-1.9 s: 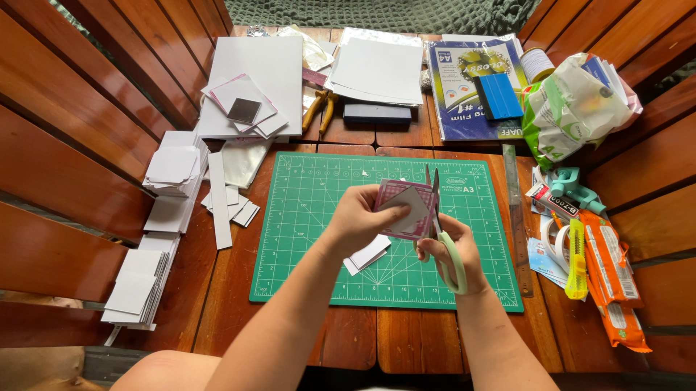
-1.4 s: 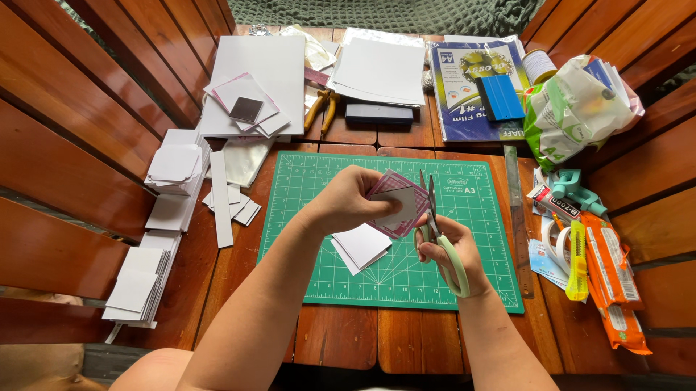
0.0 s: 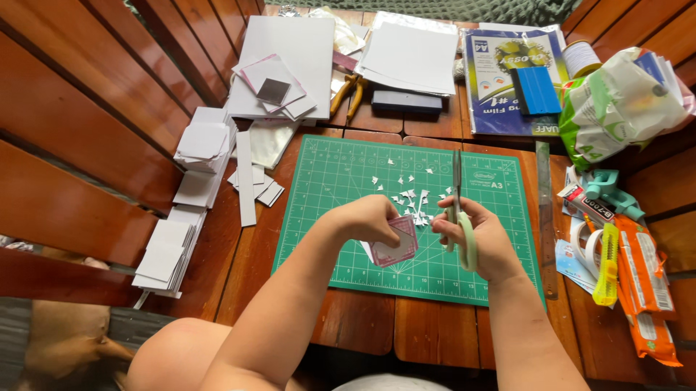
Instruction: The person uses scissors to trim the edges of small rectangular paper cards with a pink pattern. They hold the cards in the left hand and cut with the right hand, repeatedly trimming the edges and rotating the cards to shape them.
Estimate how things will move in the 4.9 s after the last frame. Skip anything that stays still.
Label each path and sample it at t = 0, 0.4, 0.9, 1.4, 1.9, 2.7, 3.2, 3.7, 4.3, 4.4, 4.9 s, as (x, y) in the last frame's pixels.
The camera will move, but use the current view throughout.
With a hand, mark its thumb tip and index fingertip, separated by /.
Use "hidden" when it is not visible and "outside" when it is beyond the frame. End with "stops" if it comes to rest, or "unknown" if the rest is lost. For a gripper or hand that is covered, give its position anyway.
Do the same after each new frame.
scissors with pale green handles: (458, 214) (442, 212) (462, 201) (437, 216) (444, 213) (449, 209) (451, 209) (451, 210) (451, 210) (451, 210) (449, 216)
first bunch of pink patterned cards: (393, 240) (405, 222) (425, 191) (408, 170) (411, 170) (419, 166) stops
left hand: (397, 246)/(393, 240) (403, 229)/(400, 223) (434, 193)/(429, 193) (414, 176)/(413, 174) (416, 176)/(415, 174) (423, 173)/(423, 172) (425, 173)/(426, 172) (429, 176)/(428, 177) (432, 171)/(430, 175) (431, 171)/(429, 177) (424, 169)/(421, 169)
right hand: (435, 222)/(439, 205) (405, 233)/(418, 205) (435, 202)/(454, 192) (424, 228)/(418, 203) (432, 224)/(422, 201) (439, 219)/(428, 198) (441, 220)/(429, 198) (443, 220)/(430, 202) (443, 222)/(429, 206) (443, 222)/(430, 206) (446, 231)/(425, 208)

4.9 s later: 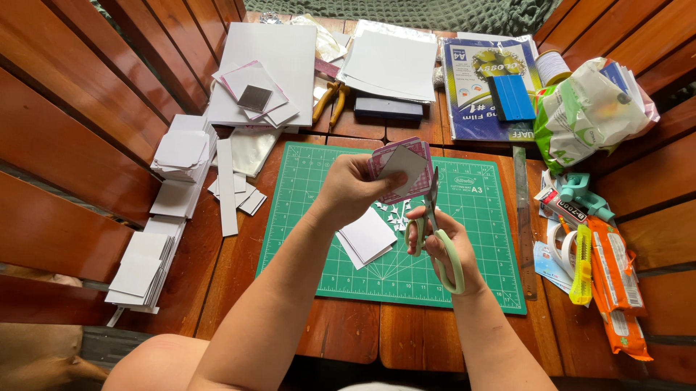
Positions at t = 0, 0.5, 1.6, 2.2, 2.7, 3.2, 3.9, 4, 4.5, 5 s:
scissors with pale green handles: (432, 223) (430, 224) (429, 225) (435, 226) (442, 225) (450, 227) (451, 227) (450, 227) (442, 226) (435, 228)
first bunch of pink patterned cards: (402, 171) (401, 171) (398, 170) (401, 196) (413, 202) (426, 206) (427, 206) (426, 207) (411, 201) (401, 200)
left hand: (406, 177)/(402, 177) (402, 181)/(402, 176) (400, 182)/(401, 175) (408, 201)/(403, 188) (420, 208)/(418, 194) (432, 209)/(429, 197) (434, 210)/(432, 197) (434, 210)/(433, 197) (406, 206)/(410, 194) (399, 206)/(403, 195)
right hand: (429, 237)/(408, 215) (422, 242)/(407, 218) (421, 242)/(407, 224) (423, 240)/(415, 224) (426, 241)/(424, 232) (423, 237)/(426, 226) (420, 240)/(428, 227) (419, 239)/(427, 226) (426, 241)/(424, 227) (420, 243)/(416, 223)

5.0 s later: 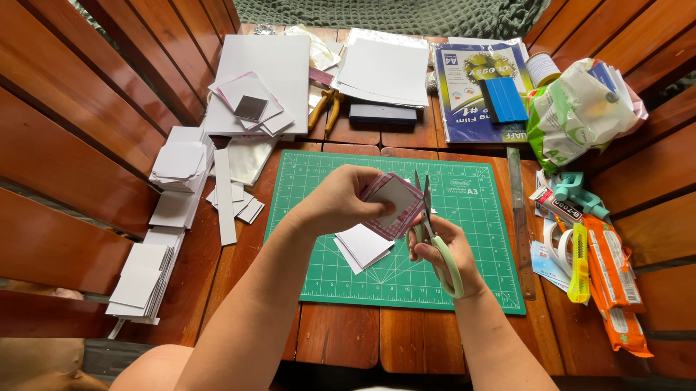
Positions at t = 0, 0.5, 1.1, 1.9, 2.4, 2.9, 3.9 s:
scissors with pale green handles: (430, 231) (430, 232) (433, 231) (460, 228) (456, 231) (457, 229) (459, 221)
first bunch of pink patterned cards: (393, 205) (393, 207) (393, 206) (180, 152) (174, 152) (170, 154) (173, 165)
left hand: (392, 211)/(396, 200) (392, 215)/(397, 200) (393, 212)/(398, 198) (141, 123)/(148, 117) (191, 165)/(204, 168) (203, 161)/(193, 149) (378, 263)/(378, 217)
right hand: (415, 247)/(410, 227) (415, 248)/(412, 230) (416, 247)/(414, 233) (485, 228)/(444, 221) (478, 229)/(438, 224) (481, 230)/(440, 224) (478, 217)/(443, 207)

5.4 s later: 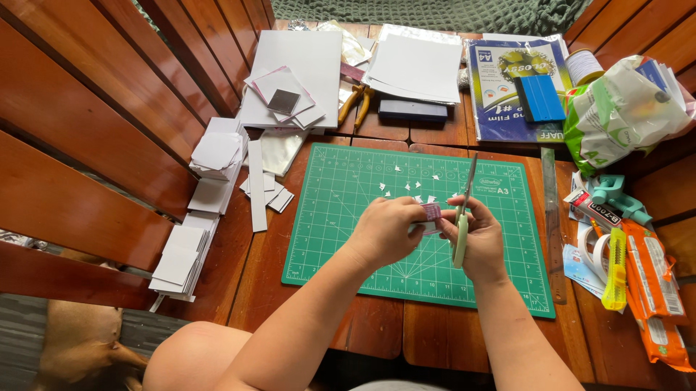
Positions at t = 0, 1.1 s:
left hand: (425, 229)/(425, 224) (435, 219)/(418, 187)

